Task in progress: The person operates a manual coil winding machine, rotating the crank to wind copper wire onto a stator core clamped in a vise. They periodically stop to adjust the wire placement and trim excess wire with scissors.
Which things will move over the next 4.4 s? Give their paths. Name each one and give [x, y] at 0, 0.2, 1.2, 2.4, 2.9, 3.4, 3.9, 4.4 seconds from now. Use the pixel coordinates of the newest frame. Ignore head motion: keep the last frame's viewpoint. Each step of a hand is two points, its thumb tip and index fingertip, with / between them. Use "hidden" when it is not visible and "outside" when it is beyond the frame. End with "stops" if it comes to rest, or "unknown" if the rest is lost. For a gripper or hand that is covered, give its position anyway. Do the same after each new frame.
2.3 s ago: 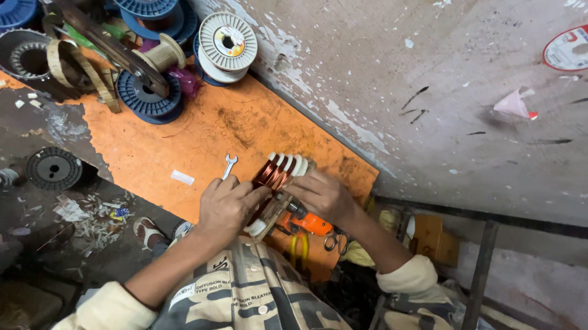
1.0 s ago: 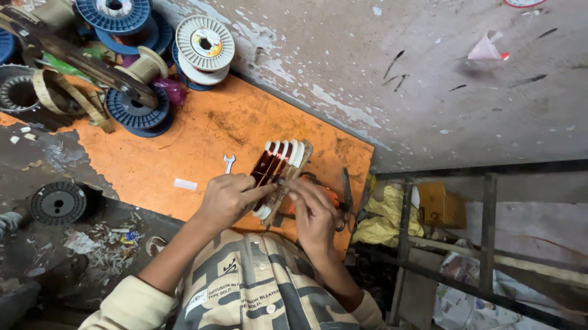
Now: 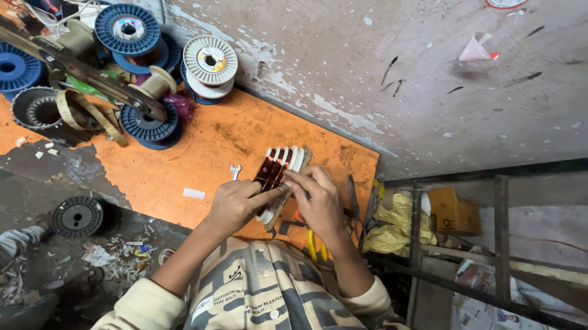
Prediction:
metal scissors: [354, 204] [354, 204] [354, 204] [354, 204] [351, 210] [385, 203] [299, 243] [337, 224]
left hand: [265, 202]/[281, 189] [263, 203]/[279, 190] [261, 192]/[273, 178] [281, 192]/[272, 174] [260, 191]/[257, 184] [262, 188]/[260, 182] [262, 189]/[259, 182] [248, 204]/[224, 179]
right hand: [286, 183]/[287, 171] [284, 188]/[289, 179] [281, 191]/[283, 184] [378, 213]/[381, 207] [343, 224]/[354, 207] [368, 224]/[377, 210] [318, 262]/[298, 235] [348, 233]/[333, 222]

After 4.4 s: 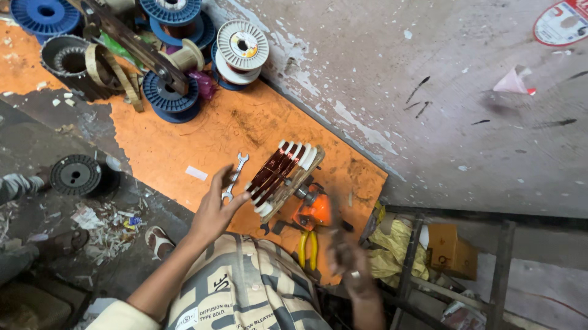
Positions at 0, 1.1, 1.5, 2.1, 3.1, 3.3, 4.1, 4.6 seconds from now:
white stepped coil former with copper windings: [283, 177] [290, 162] [297, 162] [301, 166] [293, 173] [297, 175] [302, 179] [304, 181]
metal scissors: [338, 229] [339, 207] stops
orange winder crank handle: [345, 225] [333, 214] [333, 211] [333, 222] [346, 235] [352, 233] [372, 216] [365, 206]
left hand: [250, 194]/[231, 165] [245, 229]/[245, 222] [246, 232]/[246, 225] [252, 238]/[253, 230] [253, 240]/[256, 231] stops
right hand: [344, 245]/[330, 232] [325, 219]/[338, 207] [326, 216]/[337, 209] [321, 226]/[333, 225] [350, 240]/[358, 259] [366, 232]/[371, 251] [399, 194]/[395, 215] [382, 178]/[383, 197]

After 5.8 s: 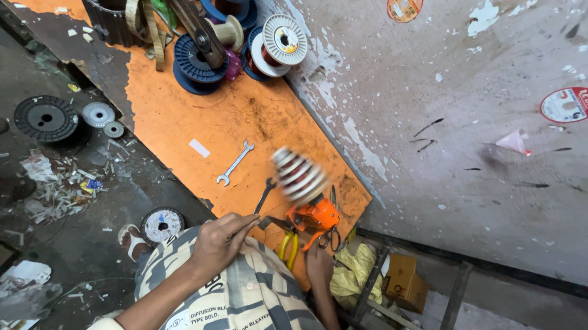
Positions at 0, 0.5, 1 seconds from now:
orange winder crank handle: [314, 238] [324, 249] [342, 246]
right hand: [312, 238]/[311, 248] [335, 250]/[332, 273] [369, 238]/[363, 257]

